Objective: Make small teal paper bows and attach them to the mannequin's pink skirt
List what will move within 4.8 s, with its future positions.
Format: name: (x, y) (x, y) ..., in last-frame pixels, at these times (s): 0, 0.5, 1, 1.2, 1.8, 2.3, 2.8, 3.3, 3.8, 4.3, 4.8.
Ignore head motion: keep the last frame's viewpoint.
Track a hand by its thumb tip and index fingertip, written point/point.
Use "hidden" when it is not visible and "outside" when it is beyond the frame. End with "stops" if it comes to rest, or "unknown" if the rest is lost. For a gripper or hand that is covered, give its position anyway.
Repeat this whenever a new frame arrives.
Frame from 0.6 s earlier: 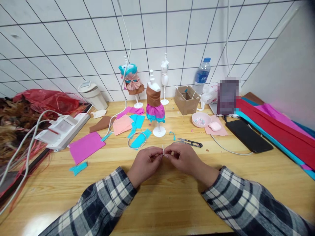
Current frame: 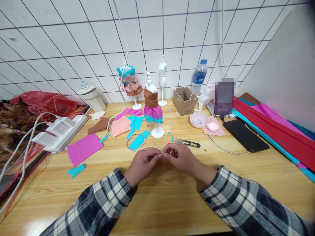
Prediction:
thin white tape backing strip: (160, 151) (165, 149) (165, 146) (172, 133) (185, 94) hidden hidden hidden hidden hidden hidden
small clear piece of adhesive tape: (162, 155) (162, 154) (161, 153) (162, 155) hidden hidden (160, 161) (161, 156) (160, 151) (162, 155) (177, 145)
left hand: (163, 155)/(165, 158) (159, 155)/(160, 161) (155, 153)/(157, 158) (158, 153)/(159, 159) (163, 159)/(164, 164) (157, 160)/(156, 165) (158, 162)/(158, 167) (161, 157)/(157, 163) (157, 149)/(155, 160) (162, 155)/(160, 162) (165, 163)/(164, 160)
right hand: (165, 156)/(164, 156) (169, 147)/(170, 148) (169, 147)/(171, 147) (177, 131)/(178, 133) (188, 94)/(189, 95) (167, 154)/(159, 151) (161, 159)/(159, 160) (168, 155)/(166, 155) (176, 148)/(166, 139) (167, 153)/(162, 153) (182, 145)/(179, 145)

